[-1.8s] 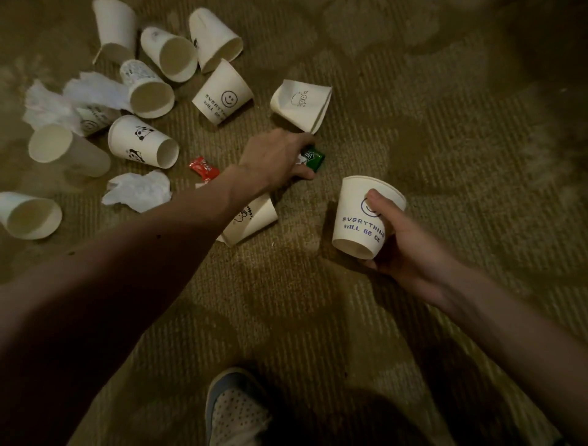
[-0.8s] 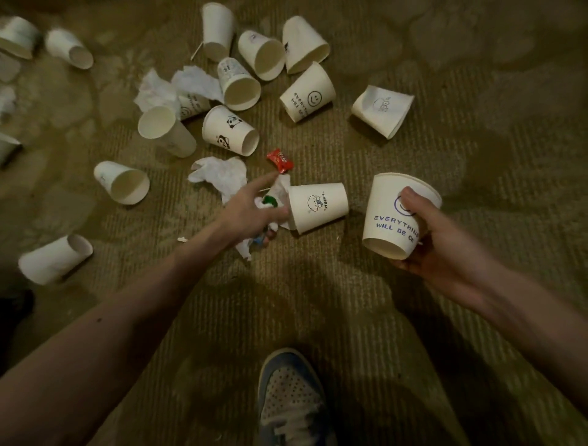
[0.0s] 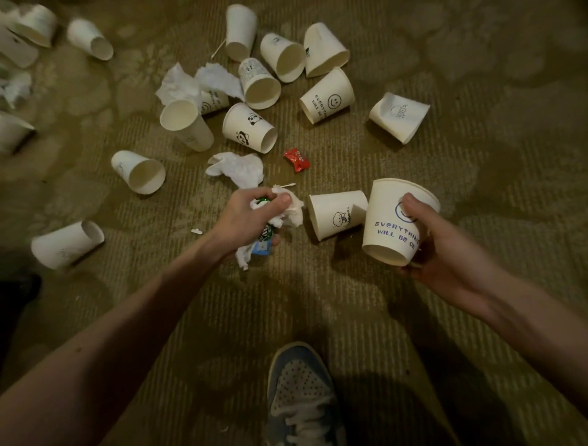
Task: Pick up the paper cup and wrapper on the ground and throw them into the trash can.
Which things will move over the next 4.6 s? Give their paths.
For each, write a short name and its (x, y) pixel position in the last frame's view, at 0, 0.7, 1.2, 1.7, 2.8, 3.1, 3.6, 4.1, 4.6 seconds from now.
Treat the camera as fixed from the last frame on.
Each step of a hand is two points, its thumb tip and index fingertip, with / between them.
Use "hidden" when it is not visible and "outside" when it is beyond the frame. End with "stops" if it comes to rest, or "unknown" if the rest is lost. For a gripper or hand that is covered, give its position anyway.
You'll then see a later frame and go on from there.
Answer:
smiley paper cup with blue text: (399, 222) outside hidden hidden hidden hidden hidden hidden hidden
bunch of candy wrappers and tissue: (271, 219) outside hidden hidden hidden hidden hidden hidden hidden
paper cup with cartoon and caption: (337, 213) (337, 213) (337, 213) (337, 213) (337, 213) (337, 213) (330, 190) (299, 204) (330, 193)
left hand: (291, 196)/(292, 208) outside unknown
right hand: (402, 203)/(381, 211) outside unknown

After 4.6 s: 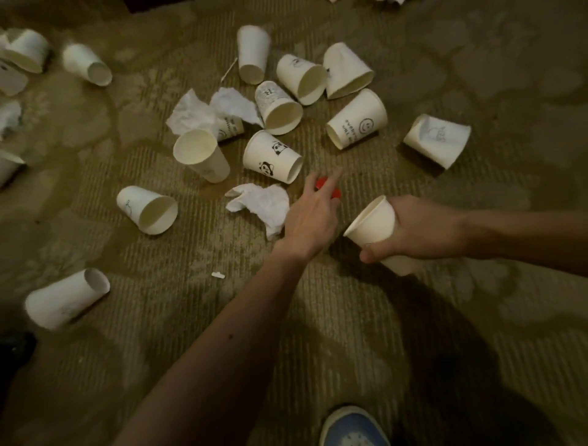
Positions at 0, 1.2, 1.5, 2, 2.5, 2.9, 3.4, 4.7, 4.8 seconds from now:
paper cup with cartoon and caption: (379, 232) (366, 228) (359, 234) (346, 234) (312, 245) (292, 261) (289, 265) (307, 174) (319, 171)
cotton swab: hidden (317, 223) (274, 219) (245, 232) (217, 244) hidden hidden hidden hidden
crumpled white tissue: (262, 204) (262, 204) (262, 204) (266, 199) (233, 250) (202, 312) (210, 286) (267, 175) (272, 178)
panda paper cup: (272, 157) (272, 157) (272, 157) (272, 157) (272, 157) (272, 157) (272, 157) (279, 171) (287, 171)
left hand: (337, 197)/(340, 167) (313, 222)/(313, 226) (270, 224)/(282, 212) (293, 207)/(255, 193) (236, 251)/(238, 273) (195, 294)/(202, 305) (215, 271)/(215, 265) (264, 149)/(266, 160) (271, 150)/(274, 161)
right hand: (358, 258)/(365, 223) (345, 252)/(347, 224) (338, 260)/(343, 232) (325, 260)/(332, 232) (295, 270)/(300, 246) (277, 286)/(281, 263) (275, 290)/(279, 266) (285, 167)/(293, 163) (295, 162)/(305, 162)

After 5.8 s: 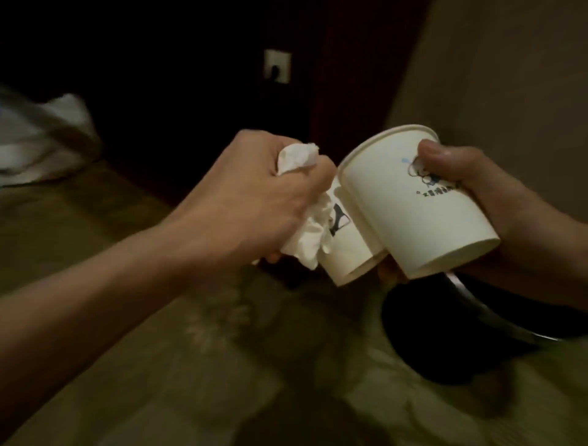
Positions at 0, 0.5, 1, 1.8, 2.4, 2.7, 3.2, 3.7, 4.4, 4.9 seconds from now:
paper cup with cartoon and caption: (415, 200) (552, 264) (492, 307) hidden hidden hidden hidden hidden hidden hidden
crumpled white tissue: (305, 211) (524, 252) (478, 284) hidden hidden hidden hidden hidden hidden hidden
panda paper cup: (347, 235) (503, 282) hidden hidden hidden hidden hidden hidden hidden hidden
left hand: (331, 163)/(319, 207) (530, 237)/(523, 241) (496, 296)/(487, 275) outside outside outside outside outside outside outside
right hand: (426, 156)/(381, 185) outside/(584, 244) (513, 278)/(529, 271) outside outside outside outside outside outside outside

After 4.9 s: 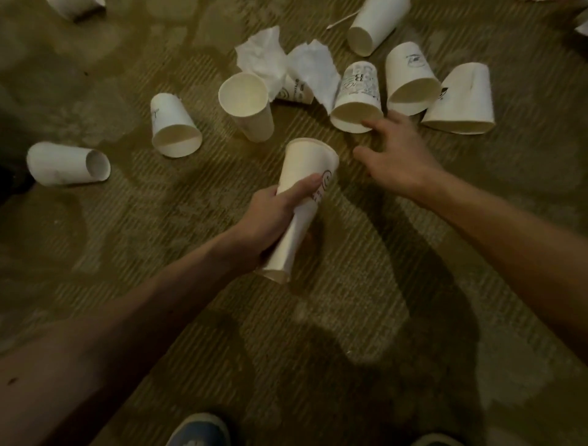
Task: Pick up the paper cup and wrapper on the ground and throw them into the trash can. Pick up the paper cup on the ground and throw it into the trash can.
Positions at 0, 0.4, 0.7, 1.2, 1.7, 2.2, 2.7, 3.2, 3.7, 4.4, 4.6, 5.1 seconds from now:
crushed paper cup: (285, 248) (281, 229) (273, 286) hidden hidden hidden hidden hidden hidden hidden hidden hidden
smiley paper cup with dark text: (308, 173) (303, 157) (328, 175) hidden hidden hidden hidden hidden hidden hidden hidden hidden
doodle-patterned paper cup: (357, 97) (357, 115) (428, 194) hidden hidden hidden hidden hidden hidden hidden hidden hidden
left hand: (320, 177)/(313, 205) (310, 163)/(311, 183) (342, 187)/(334, 224) unknown
right hand: (353, 144)/(361, 113) (364, 141)/(384, 112) (429, 220)/(457, 211) unknown

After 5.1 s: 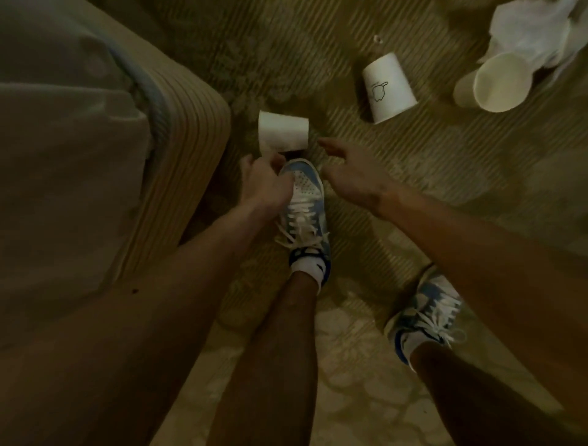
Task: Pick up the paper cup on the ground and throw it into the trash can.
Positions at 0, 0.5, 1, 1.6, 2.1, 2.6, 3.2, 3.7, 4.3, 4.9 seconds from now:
paper cup with face drawing: (282, 133) (304, 135) (446, 112) (447, 150) (549, 121) outside outside hidden hidden hidden
thumbs-up paper cup: (389, 88) (389, 88) (389, 88) (394, 109) (497, 106) outside hidden hidden hidden hidden
paper cup with small line drawing: (494, 84) (494, 84) (494, 84) (494, 84) (494, 84) (494, 84) outside hidden hidden hidden
left hand: (287, 172)/(282, 158) (305, 138)/(301, 137) (458, 43)/(449, 63) (406, 88)/(381, 79) (498, 80)/(461, 86) (497, 112)/(500, 86) outside unknown
right hand: (318, 165)/(318, 134) (320, 154)/(328, 121) (416, 119)/(445, 103) (439, 141)/(447, 140) (578, 94)/(526, 106) outside unknown

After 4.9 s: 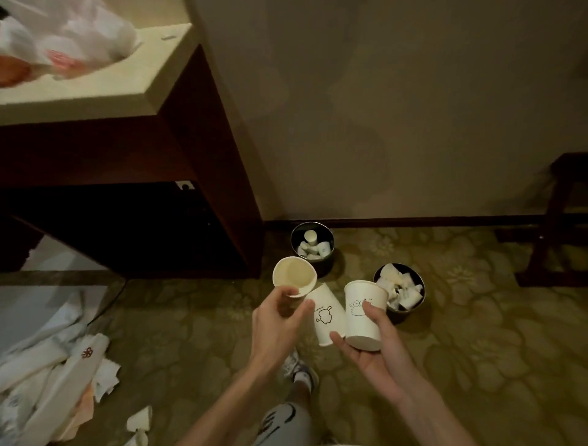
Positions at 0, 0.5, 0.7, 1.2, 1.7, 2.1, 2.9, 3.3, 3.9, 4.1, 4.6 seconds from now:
paper cup with face drawing: (365, 315) (345, 232) (340, 223) (324, 234) (321, 246) (319, 248) (319, 248) hidden hidden hidden hidden
thumbs-up paper cup: (326, 315) (319, 221) (318, 214) (313, 237) (313, 250) (307, 239) hidden hidden hidden hidden hidden
paper cup with small line drawing: (294, 277) (298, 213) (302, 209) (298, 236) (300, 246) (297, 243) (297, 243) hidden hidden hidden hidden
left hand: (311, 302)/(302, 293) (320, 218)/(306, 214) (323, 210)/(309, 210) (312, 230)/(306, 236) (312, 243)/(305, 245) (301, 237)/(300, 240) (167, 441)/outside outside outside outside outside
right hand: (357, 309)/(349, 307) (338, 214)/(329, 230) (336, 206)/(326, 222) (325, 223)/(321, 233) (318, 240)/(325, 241) (317, 246)/(319, 245) (194, 417)/(189, 407) outside outside outside outside

